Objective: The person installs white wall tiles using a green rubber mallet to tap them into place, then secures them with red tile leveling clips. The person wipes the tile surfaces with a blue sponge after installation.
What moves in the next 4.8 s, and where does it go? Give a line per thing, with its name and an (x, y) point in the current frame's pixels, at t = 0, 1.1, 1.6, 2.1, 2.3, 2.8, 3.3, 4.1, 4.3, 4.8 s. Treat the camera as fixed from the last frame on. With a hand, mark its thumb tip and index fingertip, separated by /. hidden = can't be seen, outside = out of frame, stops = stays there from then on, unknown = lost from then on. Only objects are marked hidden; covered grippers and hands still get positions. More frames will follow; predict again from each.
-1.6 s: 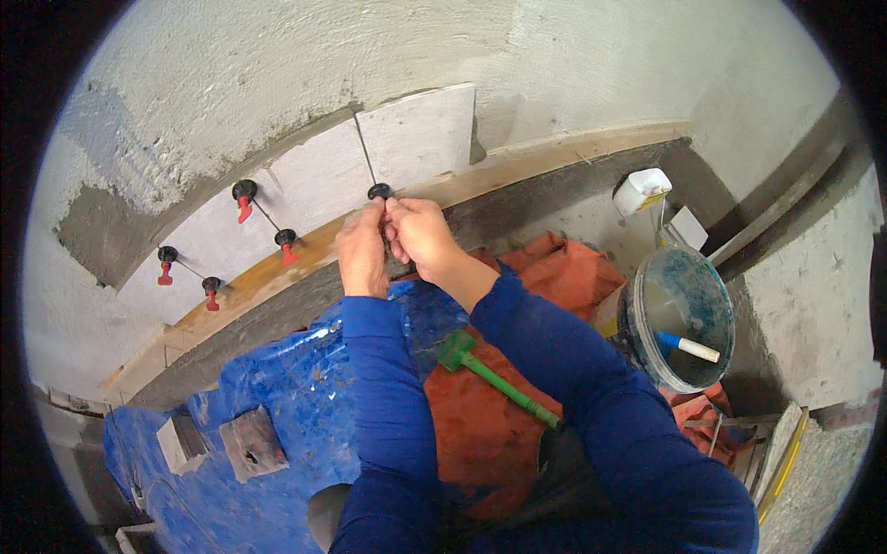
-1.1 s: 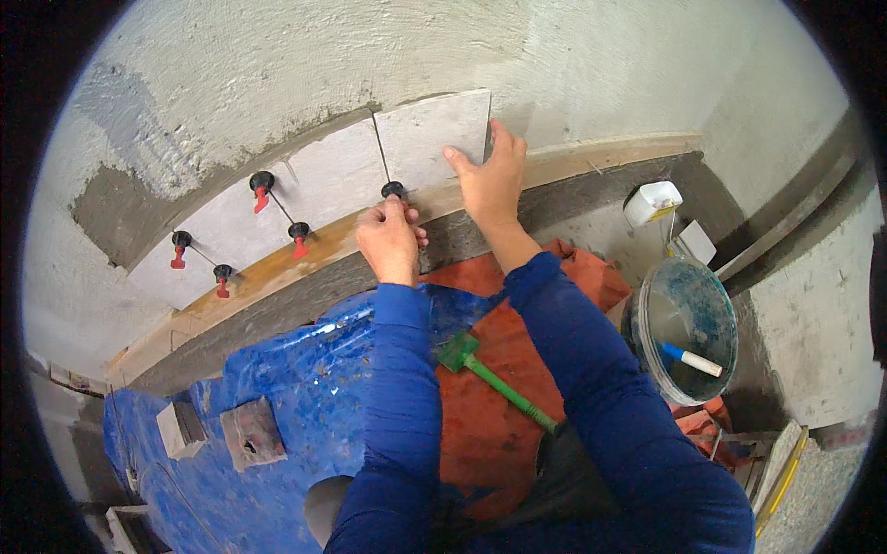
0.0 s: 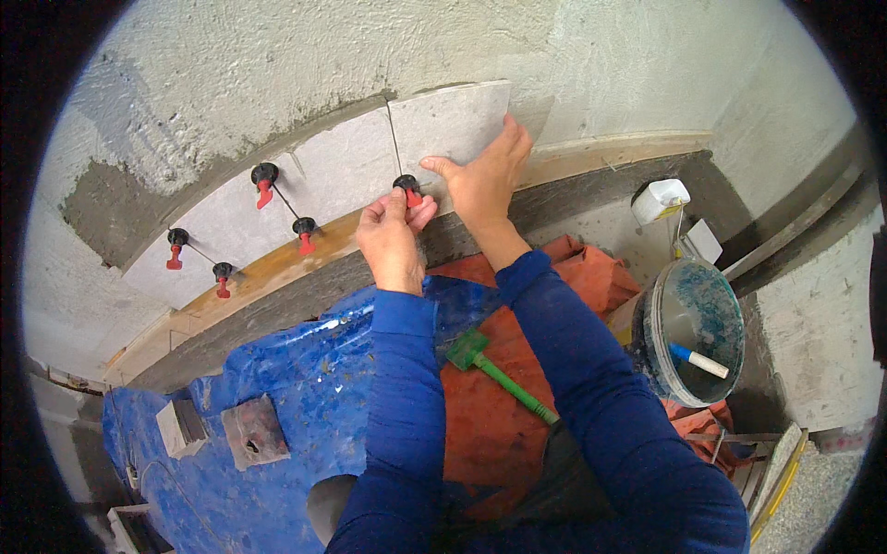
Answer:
left hand: (393, 191)/(397, 196) (384, 192)/(392, 191) (380, 193)/(389, 193) (377, 191)/(382, 197) (376, 194)/(385, 205) (376, 193)/(400, 194) (379, 190)/(386, 200) (385, 181)/(381, 196) (377, 186)/(390, 206) (369, 194)/(386, 198)
right hand: (428, 159)/(513, 119) (424, 168)/(503, 118) (413, 207)/(465, 135) (407, 210)/(443, 154) (409, 211)/(442, 153) (409, 210)/(443, 154) (406, 210)/(439, 168) (401, 220)/(406, 218) stops

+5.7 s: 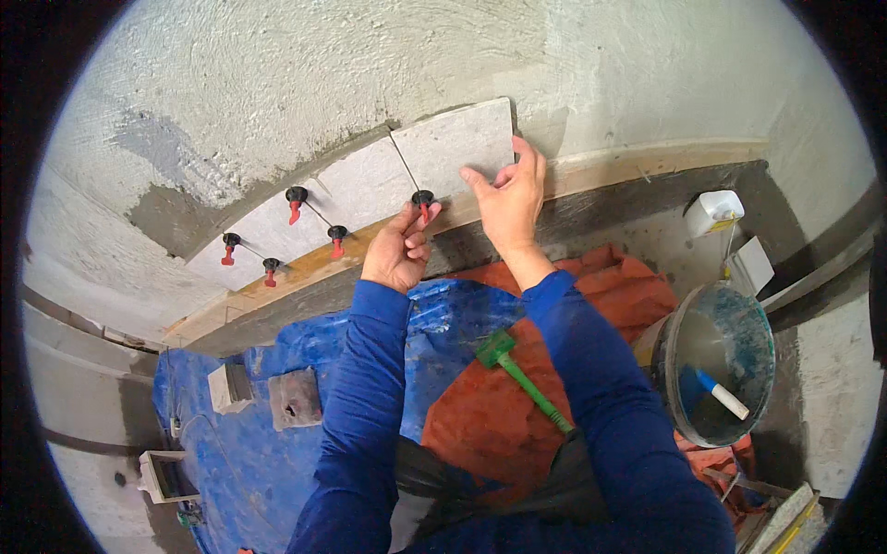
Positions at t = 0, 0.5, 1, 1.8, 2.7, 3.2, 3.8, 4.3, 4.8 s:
left hand: (401, 206)/(418, 205) (407, 202)/(420, 205) (408, 200)/(426, 204) (415, 193)/(423, 201) (421, 191)/(417, 204) (409, 195)/(421, 204) (416, 196)/(408, 212) (399, 198)/(418, 209) (402, 199)/(420, 207)
right hand: (467, 174)/(516, 139) (450, 186)/(517, 134) (428, 218)/(473, 155) (431, 218)/(465, 166) (435, 216)/(464, 170) (427, 219)/(444, 204) (418, 220)/(431, 220) (477, 173)/(517, 149) (471, 172)/(515, 146)

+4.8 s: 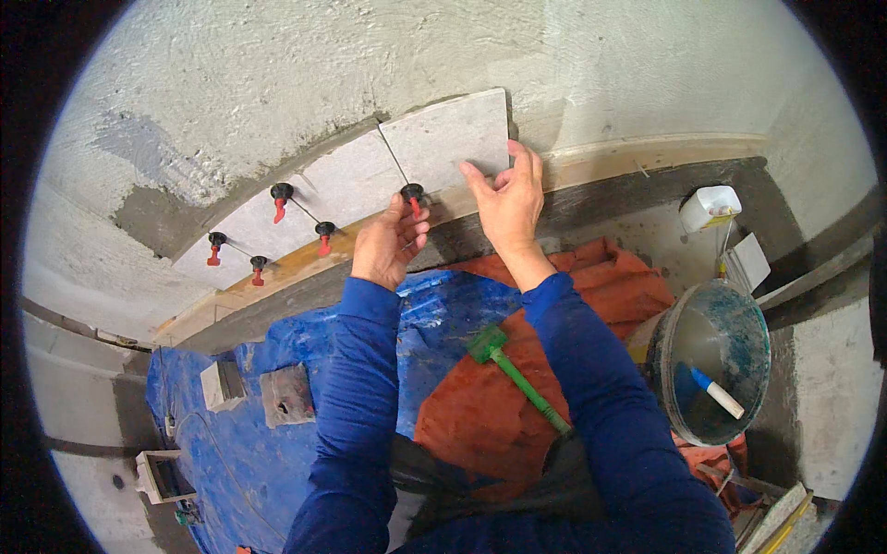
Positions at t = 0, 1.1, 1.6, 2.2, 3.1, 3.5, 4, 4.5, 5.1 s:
left hand: (392, 198)/(411, 206) (396, 195)/(418, 198) (408, 192)/(421, 193) (410, 191)/(414, 204) (401, 192)/(413, 199) (399, 190)/(411, 199) (408, 178)/(385, 198) (396, 191)/(401, 212) (406, 195)/(408, 202)
right hand: (464, 170)/(509, 143) (411, 206)/(426, 215) (412, 208)/(426, 215) (414, 211)/(425, 213) (446, 175)/(515, 140) (437, 173)/(515, 140) (438, 176)/(515, 142) (435, 178)/(515, 140) (426, 187)/(499, 146)

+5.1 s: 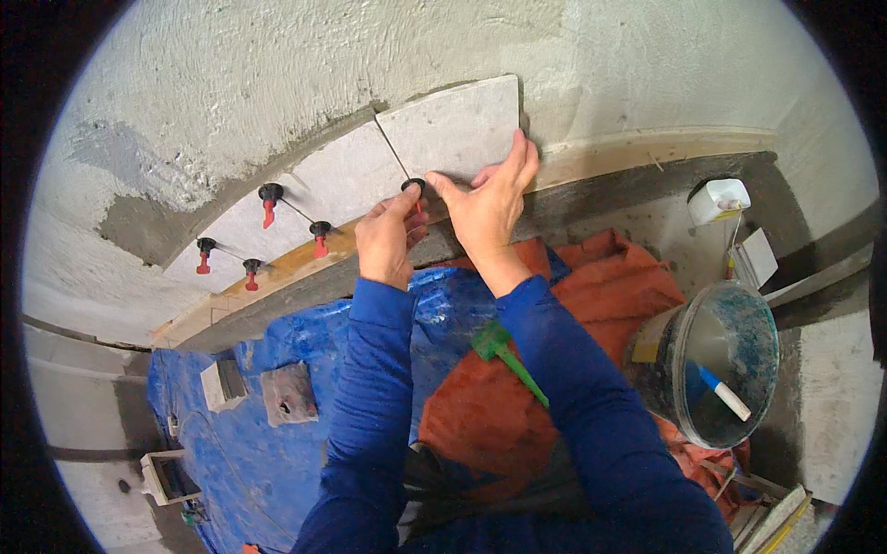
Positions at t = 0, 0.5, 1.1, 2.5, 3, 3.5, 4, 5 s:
left hand: (407, 189)/(410, 196) (393, 198)/(415, 192) (399, 193)/(419, 182) (405, 188)/(414, 186) (405, 187)/(407, 186) (396, 189)/(406, 187) (386, 193)/(411, 189) (389, 190)/(423, 183)
right hand: (428, 180)/(508, 136) (416, 219)/(455, 181) (417, 214)/(455, 183) (413, 214)/(426, 215) (410, 212)/(420, 218) (422, 208)/(479, 166) (417, 221)/(463, 166) (416, 216)/(459, 169)

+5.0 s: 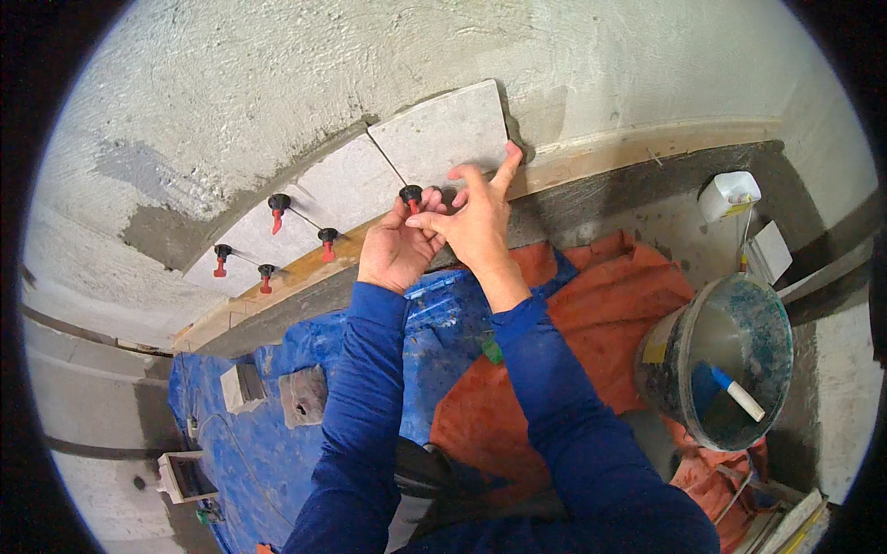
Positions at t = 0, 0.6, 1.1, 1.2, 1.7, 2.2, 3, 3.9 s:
left hand: (393, 198)/(425, 190) (395, 197)/(415, 192) (394, 198)/(414, 193) (395, 198)/(415, 193) (393, 196)/(418, 192) (393, 197)/(418, 193) (454, 163)/(497, 149) (406, 179)/(453, 165)
right hand: (417, 221)/(456, 174) (416, 219)/(452, 171) (414, 220)/(452, 169) (414, 220)/(452, 169) (413, 220)/(454, 169) (413, 225)/(453, 167) (405, 219)/(454, 169) (387, 208)/(405, 203)

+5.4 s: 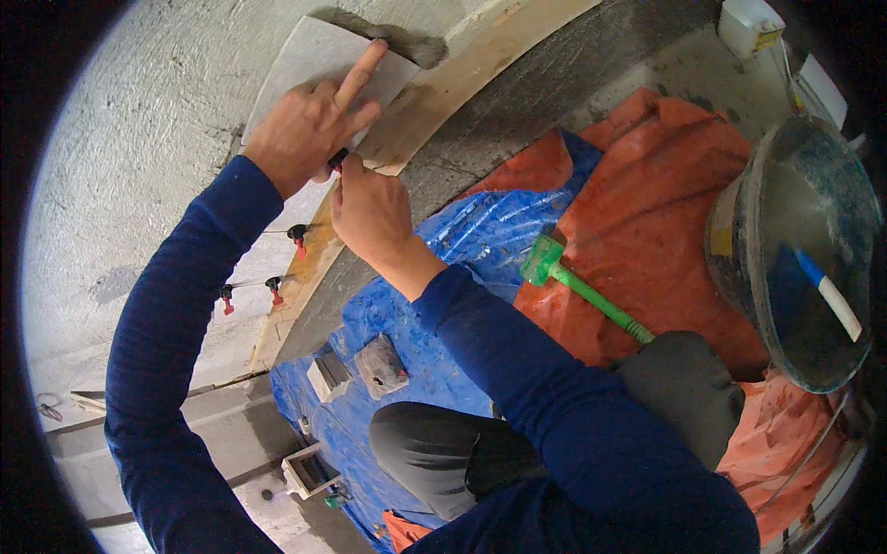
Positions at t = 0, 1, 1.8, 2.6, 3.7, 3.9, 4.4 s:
red tile leveling clip with black cap: (338, 162) (338, 164) (336, 165) (366, 151) (339, 167) stops
left hand: (310, 157)/(354, 111) (319, 154)/(365, 111) (315, 171)/(326, 185) (369, 133)/(389, 134) (438, 337)/(444, 349) (421, 374)/(427, 381) (398, 366)/(394, 369)
right hand: (338, 186)/(346, 171) (341, 192)/(341, 178) (350, 182)/(363, 172) (396, 102)/(409, 57) (434, 180)/(437, 166) (454, 190)/(451, 178) (444, 241)/(436, 224)

